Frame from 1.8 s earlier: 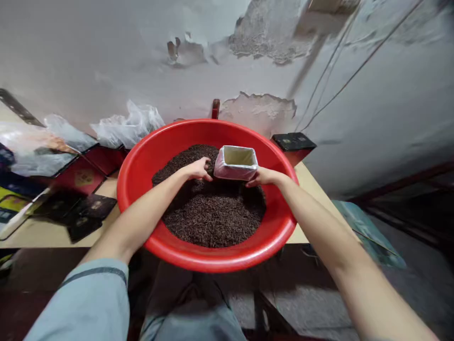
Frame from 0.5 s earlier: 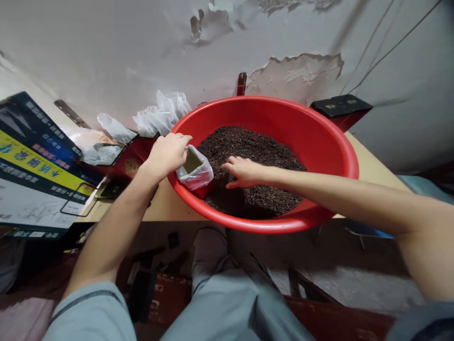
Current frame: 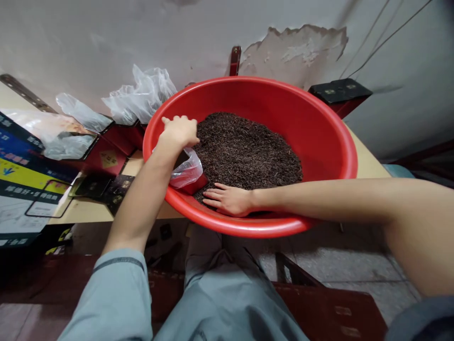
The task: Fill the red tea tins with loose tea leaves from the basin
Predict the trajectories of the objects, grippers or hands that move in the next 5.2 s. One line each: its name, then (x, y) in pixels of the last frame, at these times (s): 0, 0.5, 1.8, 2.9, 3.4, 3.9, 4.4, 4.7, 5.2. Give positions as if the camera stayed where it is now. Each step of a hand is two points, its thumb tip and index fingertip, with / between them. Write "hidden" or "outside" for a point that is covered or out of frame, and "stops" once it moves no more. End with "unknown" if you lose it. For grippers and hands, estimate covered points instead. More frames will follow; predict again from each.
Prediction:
red tea tin with plastic liner: (188, 173) (183, 178) (187, 182) (192, 176) (192, 174) (191, 174) (191, 171) (186, 170) (192, 137)
left hand: (200, 142)/(195, 128) (191, 150)/(188, 152) (195, 153)/(191, 152) (198, 149)/(193, 147) (194, 144)/(190, 145) (194, 146)/(191, 147) (201, 139)/(196, 143) (191, 156)/(201, 149) (184, 123)/(186, 123)
right hand: (214, 212)/(202, 203) (217, 210)/(210, 200) (228, 162)/(221, 162) (214, 193)/(221, 175) (210, 206)/(215, 189) (213, 205)/(208, 196) (257, 134)/(259, 130) (268, 120)/(271, 114) (218, 173)/(225, 171)

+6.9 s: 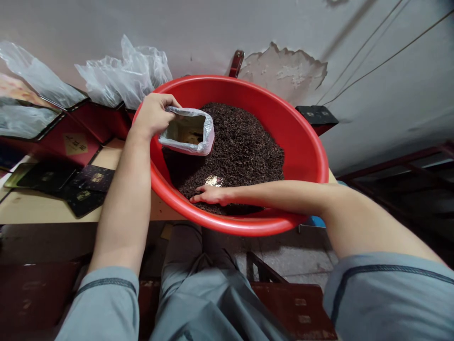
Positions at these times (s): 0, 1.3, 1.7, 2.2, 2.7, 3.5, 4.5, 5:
red tea tin with plastic liner: (187, 132) (191, 134) (212, 170) (220, 171) (218, 178) stops
left hand: (177, 117)/(180, 114) (186, 119)/(183, 118) (212, 148)/(219, 154) (228, 155)/(235, 160) (225, 157)/(239, 155) (193, 148)/(180, 127) (191, 154)/(190, 142) (197, 155)/(191, 146)
right hand: (186, 202)/(191, 196) (221, 187)/(222, 187) (253, 133)/(250, 130) (260, 126)/(259, 122) (242, 134)/(251, 121) (243, 143)/(242, 129) (226, 135)/(231, 120) (226, 139)/(230, 127)

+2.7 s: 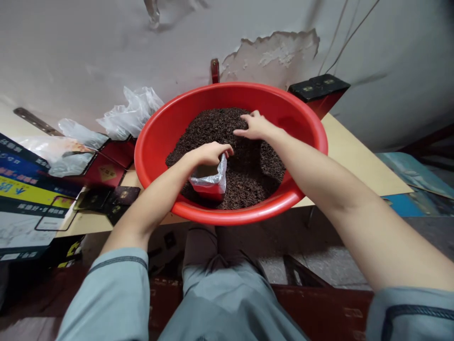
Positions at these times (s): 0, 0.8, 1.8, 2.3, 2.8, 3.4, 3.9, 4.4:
left hand: (215, 158)/(230, 153) (192, 156)/(180, 141) (191, 162)/(190, 152) (195, 161)/(192, 155) stops
right hand: (232, 133)/(241, 118) (236, 141)/(233, 127) (195, 140)/(203, 126) (191, 144)/(201, 132) (190, 157)/(194, 152) (234, 169)/(243, 136) (241, 156)/(240, 139) (212, 125)/(214, 110)

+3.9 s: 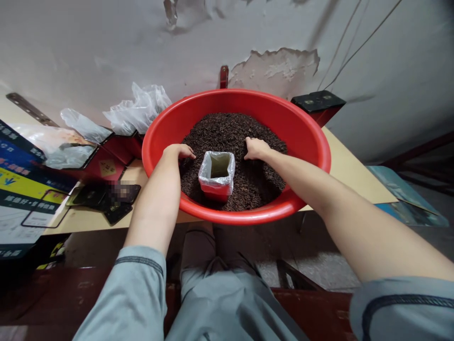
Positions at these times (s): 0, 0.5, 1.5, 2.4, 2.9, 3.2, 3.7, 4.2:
left hand: (198, 160)/(195, 154) (199, 159)/(195, 157) (198, 157)/(189, 139) (200, 170)/(196, 152) (199, 170)/(195, 153) (200, 169)/(194, 154) (201, 135)/(198, 132) (221, 140)/(219, 136)
right hand: (245, 160)/(245, 144) (224, 126)/(226, 113) (202, 146)/(212, 144) (233, 169)/(248, 146) (241, 167)/(249, 147) (242, 164)/(248, 148) (235, 128)/(240, 123) (214, 120)/(214, 130)

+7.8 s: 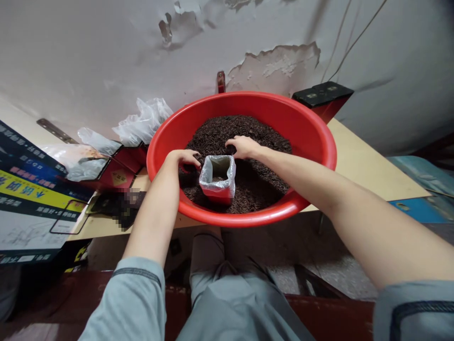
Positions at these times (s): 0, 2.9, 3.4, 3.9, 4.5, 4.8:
right hand: (231, 157)/(226, 147) (244, 180)/(235, 170) (238, 153)/(233, 140) (210, 141)/(211, 138) (210, 119)/(209, 139) (211, 116)/(206, 145)

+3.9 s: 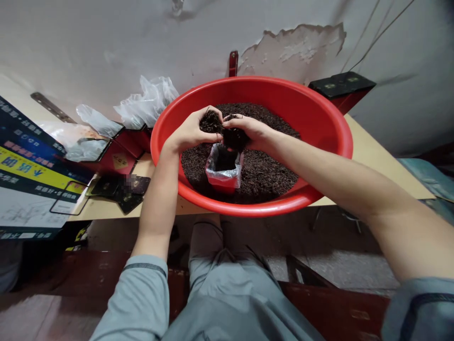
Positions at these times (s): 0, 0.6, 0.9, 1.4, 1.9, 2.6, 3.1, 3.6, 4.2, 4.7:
left hand: (222, 138)/(222, 121) (228, 155)/(237, 141) (229, 148)/(234, 143) (230, 152)/(234, 143) (229, 159)/(238, 153) (225, 167)/(228, 168) (224, 164)/(231, 160) (225, 171)/(227, 166) unknown
right hand: (220, 125)/(221, 123) (223, 100)/(217, 125) (224, 97)/(214, 130) (232, 93)/(225, 119) (245, 159)/(241, 148) (243, 156)/(239, 149) stops

